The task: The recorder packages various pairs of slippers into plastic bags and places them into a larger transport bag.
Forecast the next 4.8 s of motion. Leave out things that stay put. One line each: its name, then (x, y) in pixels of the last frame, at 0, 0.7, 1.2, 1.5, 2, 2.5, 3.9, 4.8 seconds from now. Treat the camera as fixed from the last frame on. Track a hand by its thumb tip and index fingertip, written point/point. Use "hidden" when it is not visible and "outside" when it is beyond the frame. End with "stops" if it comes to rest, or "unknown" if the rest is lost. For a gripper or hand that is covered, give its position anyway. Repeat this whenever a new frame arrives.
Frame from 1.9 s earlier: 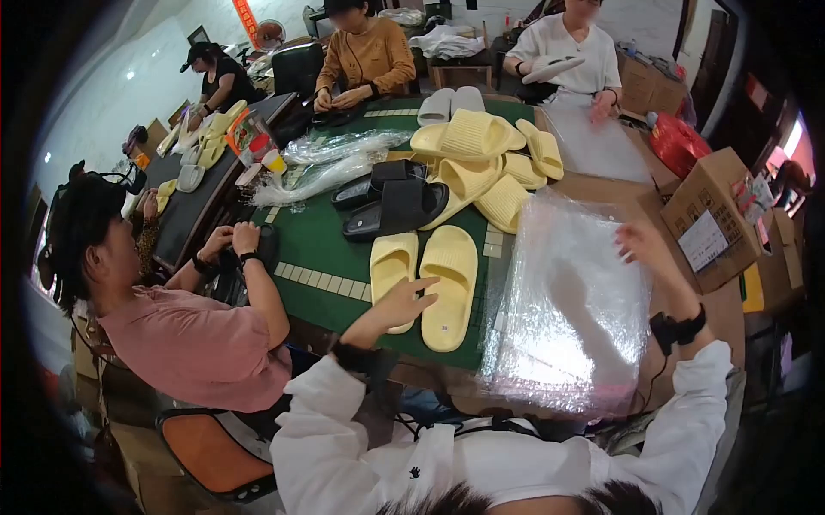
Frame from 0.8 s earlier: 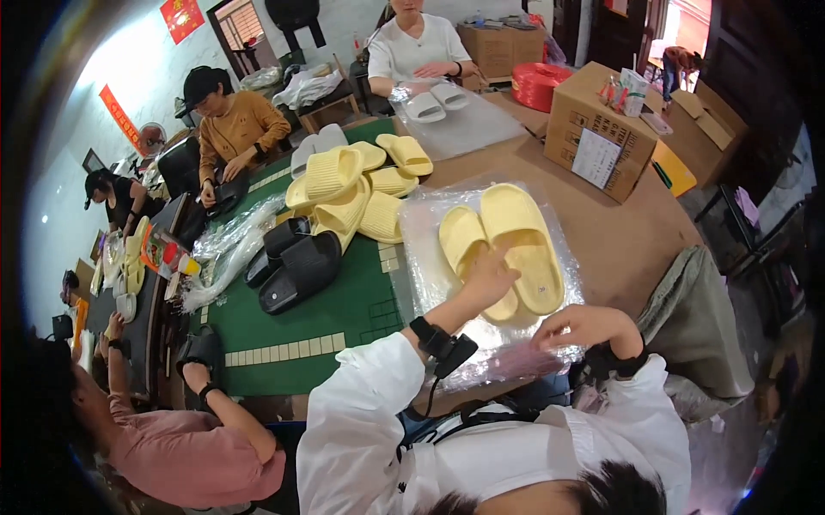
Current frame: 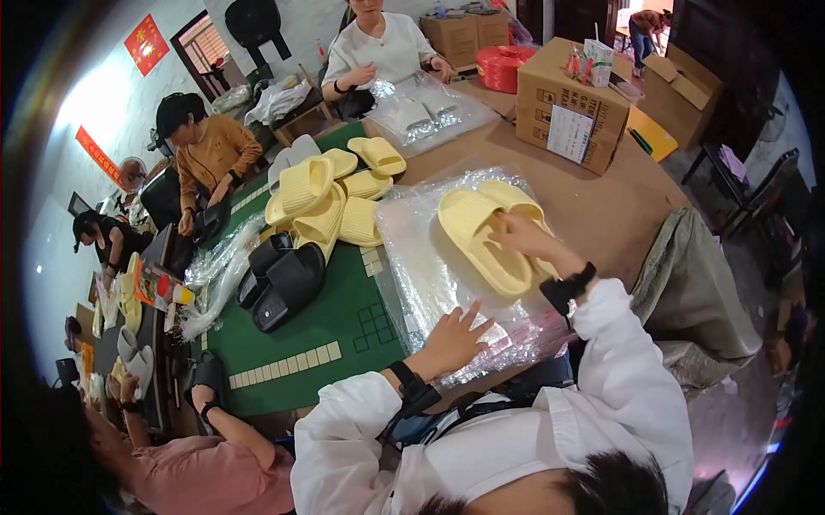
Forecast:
pair of yellow slippers: (496, 236) (524, 351) (520, 342) (517, 310) (517, 283) (460, 244) (585, 219) (588, 218)
pair of black slippers: (204, 386) (204, 386) (204, 386) (204, 386) (204, 386) (204, 386) (281, 310) (287, 299)
clear plastic bag: (470, 270) (471, 255) (467, 255) (463, 260) (474, 258) (472, 256) (580, 216) (587, 224)
left hand: (483, 347)/(492, 322) (466, 297)/(467, 281) (455, 283)/(457, 274) (449, 276)/(452, 264) (498, 319)/(517, 297) (491, 315)/(502, 292) (245, 342)/(234, 330) (270, 306)/(266, 290)
right hand: (492, 238)/(492, 218) (565, 362)/(543, 349) (566, 362)/(539, 347) (550, 336)/(534, 316) (518, 309)/(520, 292) (480, 281)/(472, 254) (624, 243)/(633, 243) (482, 352)/(476, 329)

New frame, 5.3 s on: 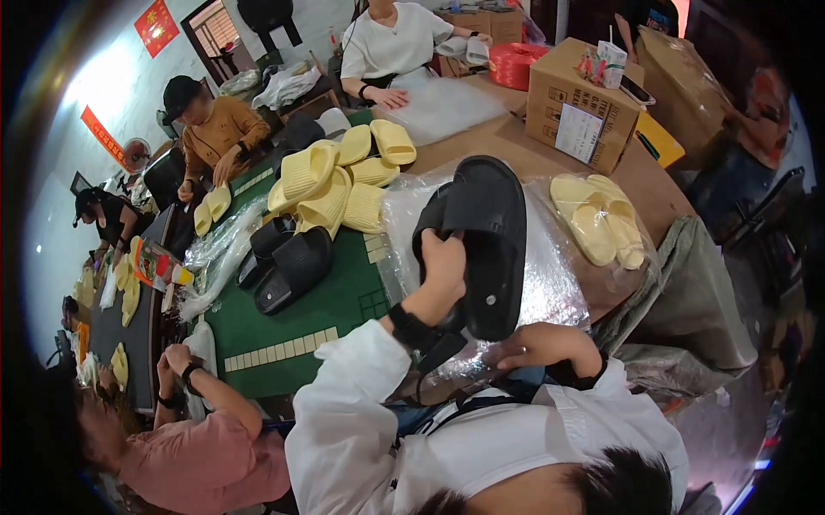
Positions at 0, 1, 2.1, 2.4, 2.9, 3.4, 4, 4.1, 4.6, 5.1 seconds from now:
pair of black slippers: (474, 245) (495, 226) (521, 299) (523, 290) (491, 230) (480, 242) (489, 237) (495, 246) (539, 178) (586, 184)
clear plastic bag: (496, 277) (496, 277) (475, 250) (473, 251) (484, 245) (480, 254) (485, 247) (496, 246) (543, 181) (592, 192)
left hand: (462, 229)/(456, 218) (497, 348)/(498, 325) (451, 274)/(451, 250) (476, 289)/(482, 265) (502, 319)/(520, 297) (469, 335)/(481, 303) (514, 305)/(523, 281) (533, 320)/(544, 299) (351, 256)/(337, 236) (297, 249)/(264, 253)
right hand: (505, 368)/(503, 353) (492, 240)/(501, 209) (542, 320)/(541, 305) (529, 315)/(538, 304) (491, 258)/(495, 232) (497, 314)/(507, 312) (535, 291)/(509, 286) (535, 310)/(541, 266) (584, 217)/(588, 198) (614, 225)/(606, 221)

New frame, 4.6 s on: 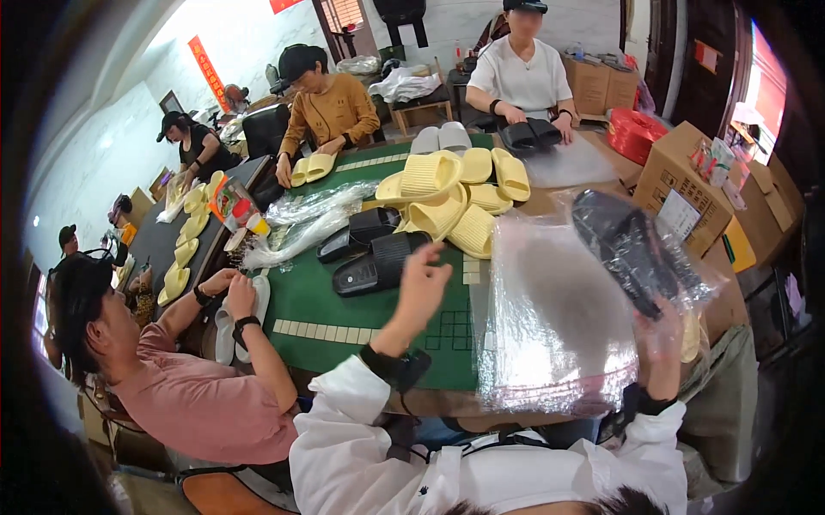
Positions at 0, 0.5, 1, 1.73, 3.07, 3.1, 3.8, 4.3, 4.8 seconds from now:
pair of black slippers: (629, 251) (671, 272) stops
pair of black slippers: (371, 251) (381, 251) (377, 250) (549, 285) (598, 326) (599, 340) (581, 378) (570, 332) (563, 314)
clear plastic bag: (632, 255) (673, 279) stops
clear plastic bag: (561, 315) (561, 315) (561, 315) (587, 330) (538, 303) (538, 304) (562, 298) (566, 308) (563, 306)
left hand: (450, 272)/(442, 249) (388, 246)/(351, 237) (380, 231)/(374, 232) (526, 276)/(523, 268) (538, 383)/(546, 365) (536, 380)/(544, 359) (539, 324)/(548, 309) (551, 355)/(569, 343) (511, 346)/(503, 305)
right hand: (661, 300)/(667, 283) (681, 313)/(674, 308) (533, 385)/(533, 357) (518, 394)/(521, 369) (617, 337)/(609, 317) (621, 356)/(610, 333) (586, 391)/(587, 380) (573, 352)/(585, 344) (564, 323)/(575, 319)

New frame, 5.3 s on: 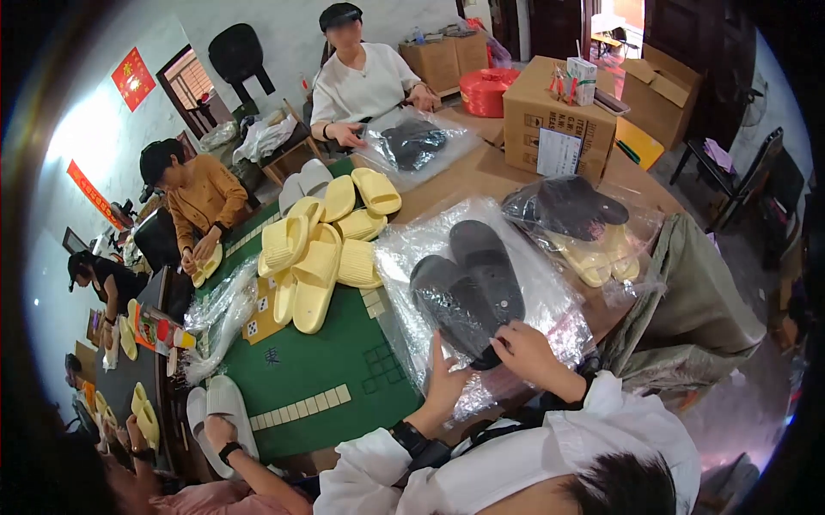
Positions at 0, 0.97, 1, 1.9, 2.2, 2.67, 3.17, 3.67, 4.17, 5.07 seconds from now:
pair of black slippers: (467, 290) (502, 300) (500, 301) (534, 192) stops
pair of light grey slippers: (222, 422) (222, 422) (222, 422) (222, 422) (245, 359) (251, 352) (272, 363) (405, 319) (484, 279) (467, 275)
clear plastic bag: (470, 296) (504, 298) (504, 299) (540, 188) stops
left hand: (469, 374)/(437, 335) (535, 389)/(543, 359) (534, 392)/(545, 362) (309, 341)/(301, 330) (269, 337)/(253, 348) (273, 323)/(260, 328) (279, 339)/(269, 331) (390, 290)/(393, 284) (500, 329)/(501, 318) (484, 383)/(494, 359)
right hand: (492, 347)/(494, 338) (537, 309)/(510, 326) (525, 317)/(505, 330) (576, 197)/(565, 195) (549, 270)/(548, 250) (501, 325)/(497, 301) (483, 367)/(470, 350) (482, 373)/(470, 358) (481, 380)/(469, 362) (467, 296)/(457, 271)

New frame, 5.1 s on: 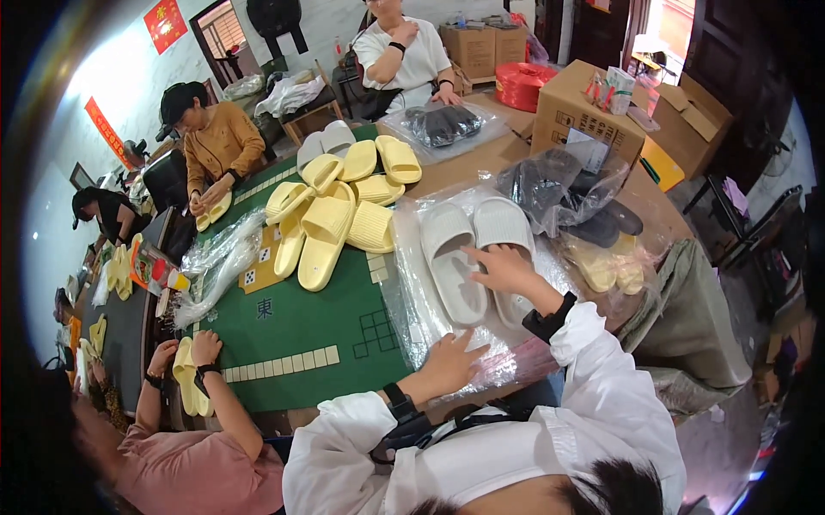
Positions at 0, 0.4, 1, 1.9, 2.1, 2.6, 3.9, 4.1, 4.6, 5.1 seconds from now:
pair of light grey slippers: (477, 257) (478, 261) (514, 371) (496, 385) (497, 348) (508, 319) (476, 295) (459, 312) (451, 283) (446, 291)
clear plastic bag: (477, 286) (477, 286) (482, 266) (485, 268) (480, 269) (486, 271) (476, 272) (469, 272) (472, 279) (476, 285)
left hand: (475, 369)/(489, 346) (481, 370)/(490, 346) (462, 347)/(465, 318) (430, 311)/(433, 296) (425, 303)/(424, 286) (476, 333)/(489, 312) (433, 349)/(397, 312) (440, 350)/(434, 325) (452, 352)/(447, 335) (444, 354)/(445, 346)
right hand: (474, 279)/(467, 253) (460, 271)/(469, 240) (563, 379)/(532, 359) (530, 394)/(502, 378) (520, 355)/(508, 336) (510, 343)/(519, 324) (468, 317)/(479, 291) (459, 320)/(469, 293) (465, 314)/(465, 284) (499, 340)/(507, 296)

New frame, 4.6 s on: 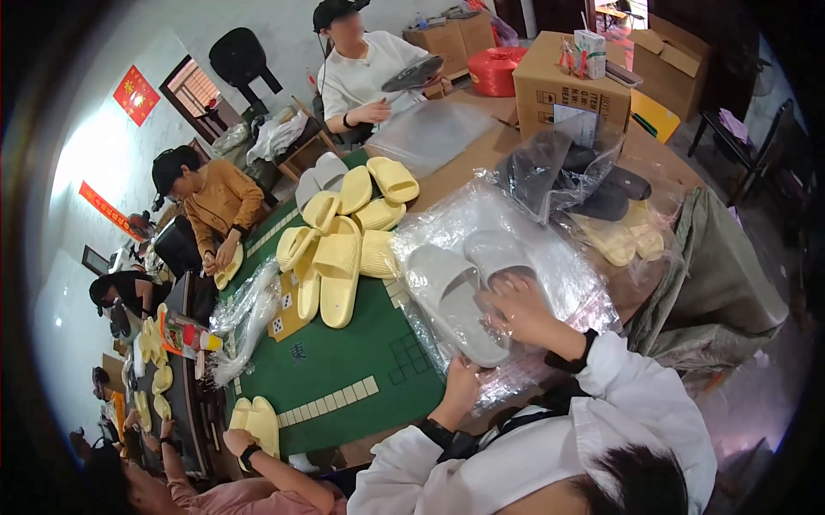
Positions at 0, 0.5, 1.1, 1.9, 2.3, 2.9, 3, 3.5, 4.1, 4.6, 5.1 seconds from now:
pair of light grey slippers: (470, 290) (463, 299) (450, 288) (486, 281) (475, 196) (481, 180) stops
clear plastic bag: (490, 283) (487, 288) (473, 296) (494, 282) (476, 209) (495, 179) stops
left hand: (485, 358)/(477, 342) (477, 362)/(477, 354) (483, 364)/(479, 363) (548, 379)/(557, 369) (517, 384)/(527, 366) (392, 403)/(384, 392) (395, 402)/(385, 390) (396, 400)/(385, 389) (396, 396)/(385, 386) (399, 397)/(385, 386) (404, 407)/(391, 393)
right hand: (489, 320)/(484, 290) (528, 338)/(528, 292) (512, 340)/(509, 296) (542, 327)/(533, 317) (534, 247)/(533, 192) (518, 366)/(503, 341) (519, 380)/(507, 352) (517, 381)/(506, 353) (517, 377)/(505, 350) (529, 376)/(509, 350) (534, 385)/(517, 359)

